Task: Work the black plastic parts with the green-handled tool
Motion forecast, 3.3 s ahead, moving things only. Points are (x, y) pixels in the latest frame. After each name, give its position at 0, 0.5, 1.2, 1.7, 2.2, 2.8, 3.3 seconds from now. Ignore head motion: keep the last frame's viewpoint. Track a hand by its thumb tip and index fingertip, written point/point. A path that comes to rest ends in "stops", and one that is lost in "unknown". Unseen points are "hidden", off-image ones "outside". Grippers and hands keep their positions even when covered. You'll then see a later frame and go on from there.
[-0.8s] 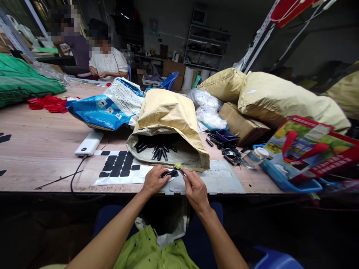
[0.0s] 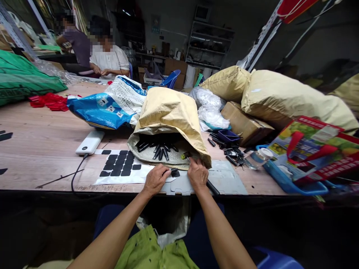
left hand: (170, 170)/(170, 172) (168, 168)/(166, 176) (169, 170)/(165, 177) (169, 171)/(165, 177) (170, 174)/(168, 177) (171, 174)/(169, 179) (172, 176)/(170, 180)

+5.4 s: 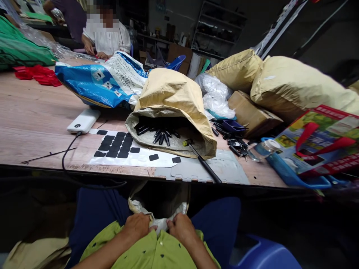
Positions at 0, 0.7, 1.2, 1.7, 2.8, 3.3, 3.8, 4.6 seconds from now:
white woven sack: (159, 206) (159, 196) (158, 198) (156, 198) (147, 200) (146, 202) (156, 201) (156, 201)
right hand: (171, 220)/(173, 226) (179, 190)/(179, 205) (186, 189)/(187, 201) (184, 190)/(188, 204) (150, 216)/(158, 220) (147, 216)/(156, 219) (191, 157)/(189, 154) (194, 152)/(196, 151)

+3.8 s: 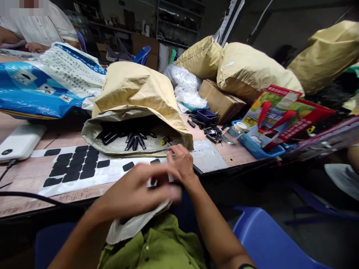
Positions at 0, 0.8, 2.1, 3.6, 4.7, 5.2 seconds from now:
black plastic tube part: hidden (152, 149) (154, 162) (154, 160) (154, 162) (154, 163)
left hand: (164, 171)/(161, 168) (152, 152)/(152, 151) (157, 165)/(156, 161) (154, 155)/(153, 163) (154, 157)/(151, 167) (155, 158)/(150, 167)
right hand: (170, 156)/(168, 153) (173, 150)/(175, 147) (176, 154)/(176, 149) (176, 151)/(171, 144) stops

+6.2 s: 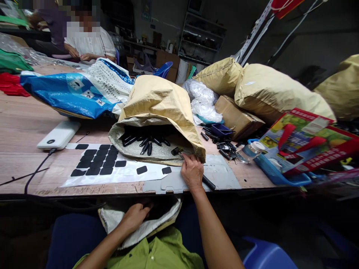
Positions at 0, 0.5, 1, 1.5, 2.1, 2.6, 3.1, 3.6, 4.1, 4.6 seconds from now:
small mallet with yellow-green head and dark handle: (194, 169) (194, 170) (194, 169) (194, 170) (192, 171) (185, 176) (194, 170) stops
black plastic tube part: hidden hidden (149, 146) (167, 168) stops
left hand: (150, 204)/(149, 215) (150, 213)/(150, 214) (154, 149)/(148, 152) (166, 169)/(164, 167) stops
right hand: (185, 161)/(182, 154) (185, 161)/(182, 153) (185, 162)/(182, 154) (185, 161)/(183, 154) (190, 165)/(185, 156) (183, 175)/(176, 164) (186, 159)/(182, 152) stops

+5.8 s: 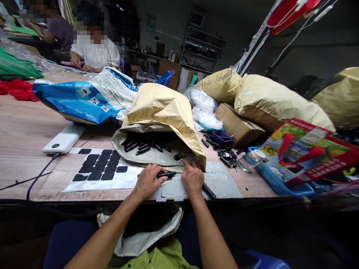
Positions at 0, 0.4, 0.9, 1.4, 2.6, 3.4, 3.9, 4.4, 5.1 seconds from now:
small mallet with yellow-green head and dark handle: (195, 176) (195, 176) (195, 176) (195, 176) (195, 176) (195, 176) (197, 177) (192, 188) (189, 182)
black plastic tube part: (166, 175) (168, 171) (156, 218) hidden hidden hidden hidden hidden hidden
black plastic tube part: (143, 150) (143, 150) (143, 150) (143, 150) hidden (166, 176) stops
left hand: (166, 177)/(165, 173) (166, 172)/(166, 172) (150, 217)/(151, 219) (138, 222)/(141, 221) (155, 160)/(154, 157) (166, 177)/(166, 174) stops
right hand: (187, 167)/(185, 159) (187, 167)/(184, 159) (187, 167)/(184, 159) (187, 167)/(184, 159) (187, 167)/(184, 159) (187, 167)/(184, 159) (190, 167)/(186, 159) (189, 184)/(182, 175) (186, 176)/(180, 168)

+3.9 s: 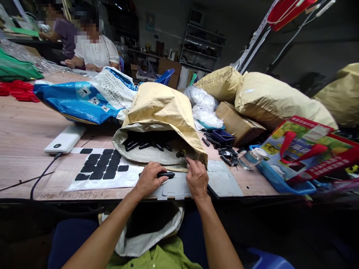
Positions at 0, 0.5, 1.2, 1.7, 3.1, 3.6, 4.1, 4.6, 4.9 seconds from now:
small mallet with yellow-green head and dark handle: (198, 176) (193, 187) (189, 181) (199, 179) stops
left hand: (167, 177)/(168, 173) (168, 176)/(169, 173) (167, 177)/(168, 173) (167, 178)/(167, 173) (167, 178)/(167, 173) (167, 178)/(167, 174) (169, 182)/(171, 179) (141, 216)/(144, 215) (143, 221)/(145, 220)
right hand: (190, 165)/(187, 158) (190, 182)/(183, 173) (186, 175)/(180, 167) (191, 170)/(187, 162) stops

